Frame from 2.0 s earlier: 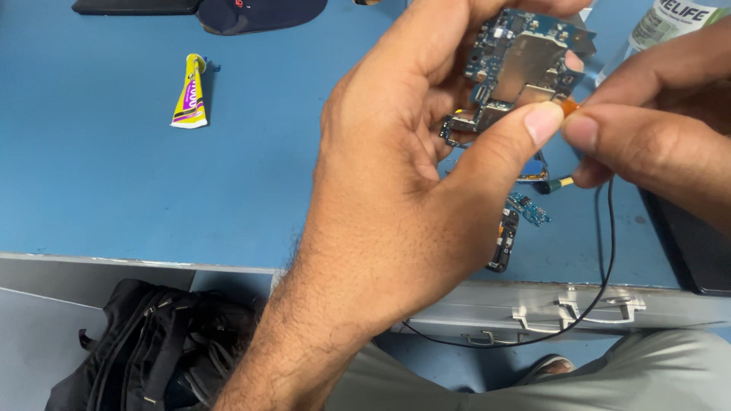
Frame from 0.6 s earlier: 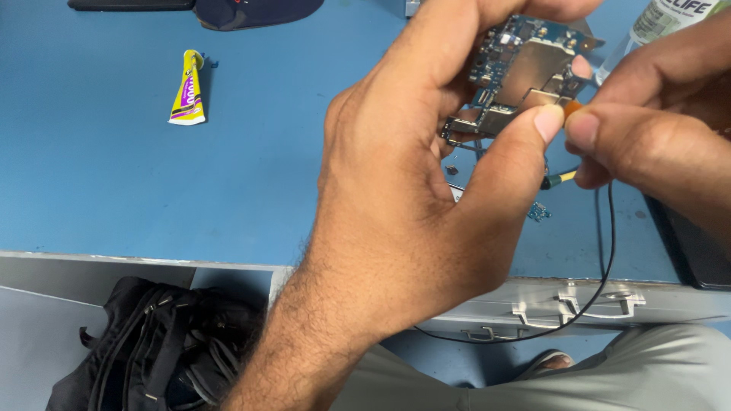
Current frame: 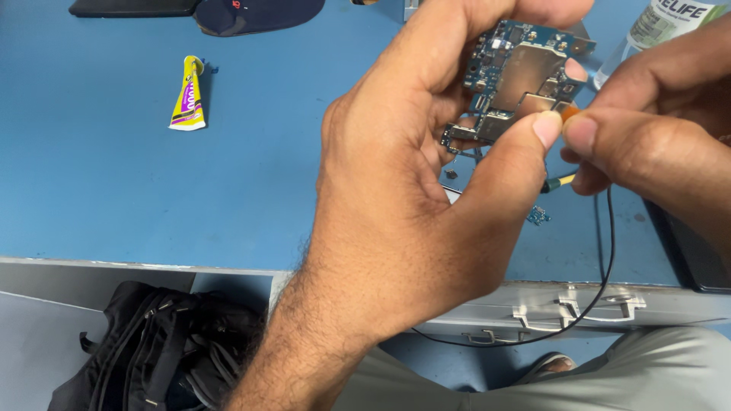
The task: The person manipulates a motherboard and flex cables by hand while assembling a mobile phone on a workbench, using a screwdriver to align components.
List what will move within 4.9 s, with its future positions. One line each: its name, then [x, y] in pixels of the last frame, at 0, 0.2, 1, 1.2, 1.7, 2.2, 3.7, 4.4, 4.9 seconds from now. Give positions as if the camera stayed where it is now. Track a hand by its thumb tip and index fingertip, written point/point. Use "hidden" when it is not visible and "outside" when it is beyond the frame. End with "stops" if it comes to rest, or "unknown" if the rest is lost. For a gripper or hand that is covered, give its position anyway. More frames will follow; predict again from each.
blue phone motherboard: [521, 80] [521, 83] [530, 83] [531, 86] [531, 85] [531, 87] [550, 93] [564, 98] [549, 110]
orange flex cable marked 2: [569, 113] [569, 116] [579, 123] [579, 122] [580, 123] [551, 136] [627, 226] [631, 224] [623, 230]
left hand: [542, 123]/outside [546, 119]/outside [553, 136]/outside [549, 128]/outside [546, 136]/outside [513, 112]/outside [492, 116]/[471, 55] [533, 168]/[473, 55] [520, 163]/[451, 15]
right hand: [586, 135]/[587, 147] [583, 135]/[588, 150] [590, 141]/[604, 145] [592, 136]/[603, 137] [596, 139]/[609, 148] [553, 155]/[560, 144] [585, 153]/[592, 144] [594, 146]/[570, 155] [585, 161]/[563, 172]

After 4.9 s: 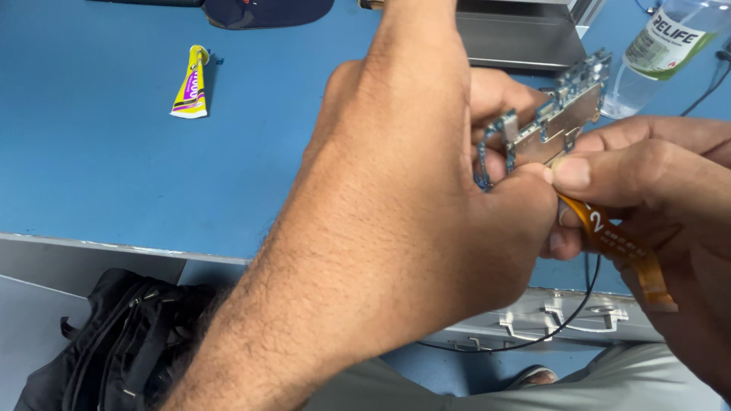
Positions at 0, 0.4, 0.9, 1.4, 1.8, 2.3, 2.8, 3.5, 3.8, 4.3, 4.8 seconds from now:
blue phone motherboard: [556, 118] [562, 107] [564, 116] [517, 119] [490, 114] [496, 106] [498, 133] [342, 94] [349, 123] [426, 166] [452, 179]
orange flex cable marked 2: [619, 240] [626, 238] [624, 239] [547, 224] [551, 212] [568, 210] [551, 240] [398, 122] [413, 168] [370, 250] [360, 272]
tiny black front camera module: hidden hidden hidden hidden hidden hidden hidden [451, 176] [459, 167] [473, 153] [488, 137]
left hand: [529, 163]/[471, 20] [538, 152]/[468, 8] [552, 182]/[483, 20] [507, 157]/outside [486, 155]/[401, 50] [499, 146]/[405, 56] [496, 168]/[404, 74] [330, 94]/[349, 89] [339, 128]/[356, 122] [417, 173]/[404, 118] [452, 165]/[462, 142]
right hand: [586, 171]/[564, 182] [602, 167]/[588, 176] [592, 164]/[571, 170] [535, 161]/[531, 160] [546, 155]/[527, 143] [585, 130]/[544, 148] [559, 139]/[521, 159] [600, 141]/[587, 152] [518, 183]/[514, 188] [454, 194]/[464, 160] [518, 141]/[507, 131]

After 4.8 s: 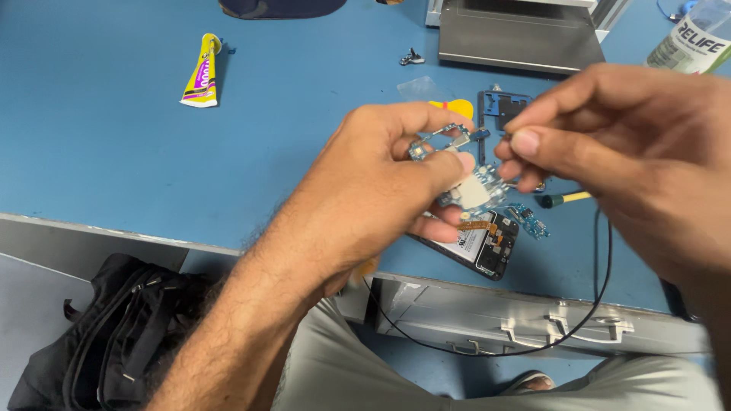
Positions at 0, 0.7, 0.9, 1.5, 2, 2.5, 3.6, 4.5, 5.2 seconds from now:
blue phone motherboard: [466, 177] [495, 153] [500, 152] [498, 148] [534, 118] [551, 117] [549, 120] [558, 118] [559, 122]
orange flex cable marked 2: [368, 267] [407, 229] [419, 217] [463, 174] [474, 152] [491, 151] [489, 156] [494, 156] [496, 160]
tiny black front camera module: [506, 135] [528, 160] [533, 157] [529, 160] [561, 130] [572, 124] [570, 127] [575, 127] [542, 138]
left hand: [468, 162]/[477, 139] [519, 171]/[516, 109] [520, 170]/[526, 109] [542, 170]/[518, 152] [560, 145]/[553, 95] [563, 145]/[567, 105] [556, 130]/[573, 96] [559, 131]/[582, 97] [567, 144]/[589, 110]
right hand: [536, 140]/[524, 130] [547, 162]/[536, 144] [556, 158]/[547, 138] [548, 164]/[540, 143] [589, 138]/[611, 105] [595, 135]/[610, 101] [594, 136]/[605, 107] [607, 138]/[622, 104] [615, 136]/[631, 100]

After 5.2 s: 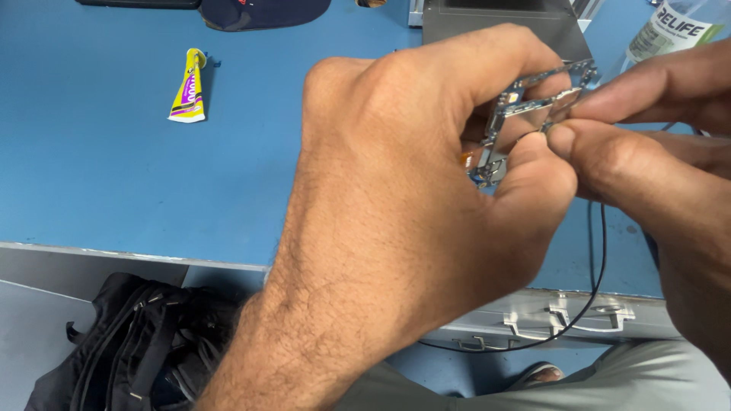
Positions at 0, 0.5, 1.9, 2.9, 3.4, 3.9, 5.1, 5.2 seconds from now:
blue phone motherboard: [525, 120] [470, 138] [422, 135] [447, 142] [430, 137] [445, 124] [468, 119] [446, 123]
orange flex cable marked 2: [468, 160] [427, 170] [408, 222] [446, 240] [440, 235] [460, 232] hidden hidden
tiny black front camera module: [518, 135] [499, 143] hidden hidden hidden hidden hidden hidden
blue rear camera module: hidden hidden [505, 127] [494, 152] [486, 131] [505, 113] hidden hidden
left hand: [534, 141]/[554, 107] [484, 156]/[475, 134] [424, 114]/[461, 122] [484, 150]/[482, 139] [463, 119]/[466, 128] [479, 99]/[484, 106] [482, 153]/[457, 118] [471, 146]/[461, 107]
right hand: [589, 129]/[602, 93] [515, 150]/[521, 129] [529, 115]/[519, 91] [506, 129]/[506, 108] [523, 138]/[502, 127] [531, 146]/[513, 159] [498, 169]/[518, 152] [473, 187]/[494, 154]

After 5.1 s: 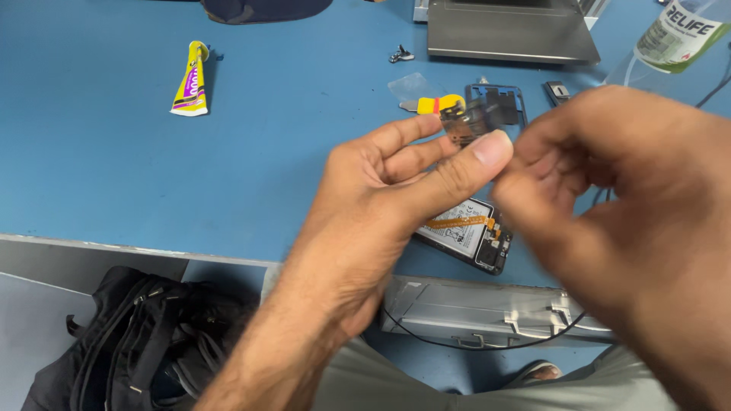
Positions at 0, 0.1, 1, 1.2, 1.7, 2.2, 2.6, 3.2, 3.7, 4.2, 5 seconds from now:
blue phone motherboard: [471, 121] [449, 125] [394, 168] [380, 155] [375, 193] [390, 193] [390, 192] [389, 190] [392, 191] [395, 184] [393, 216]
orange flex cable marked 2: hidden hidden [469, 202] [458, 186] [439, 214] [454, 212] [453, 212] [450, 210] [452, 211] [451, 212] [456, 236]
open phone body with battery: [459, 229] [459, 229] [459, 229] [459, 229] [459, 229] [459, 229] [459, 229] [459, 229] [459, 229] [443, 218] [438, 232]
blue rear camera module: hidden hidden [381, 191] [358, 180] [363, 205] [378, 206] [375, 202] [372, 199] [375, 199] [375, 208] [376, 226]
left hand: [486, 156]/[459, 119] [475, 150]/[464, 108] [404, 219]/[405, 116] [385, 205]/[391, 109] [375, 239]/[382, 160] [390, 240]/[396, 157] [384, 229]/[394, 157] [385, 221]/[385, 155] [395, 231]/[386, 160] [404, 212]/[402, 185] [404, 238]/[421, 292]
right hand: [500, 172]/[521, 155] [475, 190]/[497, 158] [538, 221]/[527, 212] [521, 198]/[503, 201] [485, 212]/[473, 206] [501, 211]/[494, 207] [497, 217]/[489, 214] [495, 218]/[487, 215] [508, 215]/[496, 205] [438, 264]/[454, 201] [437, 283]/[467, 193]

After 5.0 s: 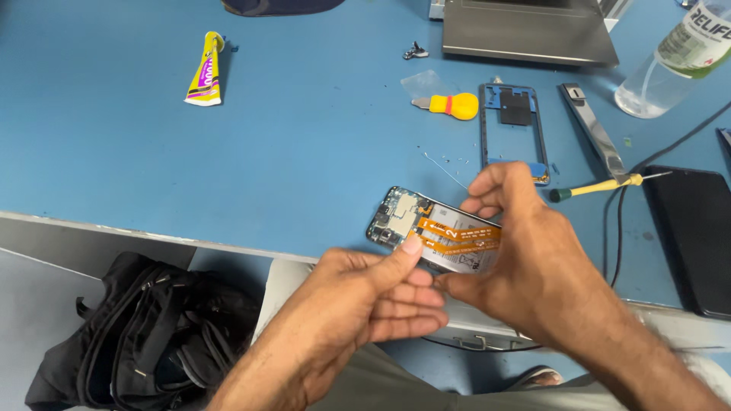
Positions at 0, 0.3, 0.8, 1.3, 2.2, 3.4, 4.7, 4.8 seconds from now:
blue phone motherboard: [400, 215] [433, 126] [434, 117] [441, 120] [409, 117] [442, 129] stops
orange flex cable marked 2: [463, 235] [482, 163] [458, 180] [465, 187] [437, 181] [469, 203] [465, 209] [464, 207]
open phone body with battery: [445, 232] [466, 156] [445, 174] [451, 178] [424, 174] [447, 190] [448, 199] [448, 198]
tiny black front camera module: hidden hidden [430, 99] [438, 100] [401, 98] [440, 109] stops
blue rear camera module: [383, 224] [411, 134] [407, 117] [415, 119] [379, 120] [416, 130] stops
left hand: [410, 237]/[426, 291] [426, 167]/[424, 187] [427, 145]/[434, 137] [436, 150]/[444, 137] [394, 133]/[411, 130] [453, 168]/[443, 142] [435, 140]/[441, 150] [446, 144]/[444, 144]
right hand: [443, 283]/[475, 192] [454, 213]/[519, 123] [481, 124]/[461, 121] [469, 125]/[470, 114] [466, 192]/[454, 181] [462, 142]/[462, 137] [501, 139]/[480, 132] [502, 135]/[483, 130]

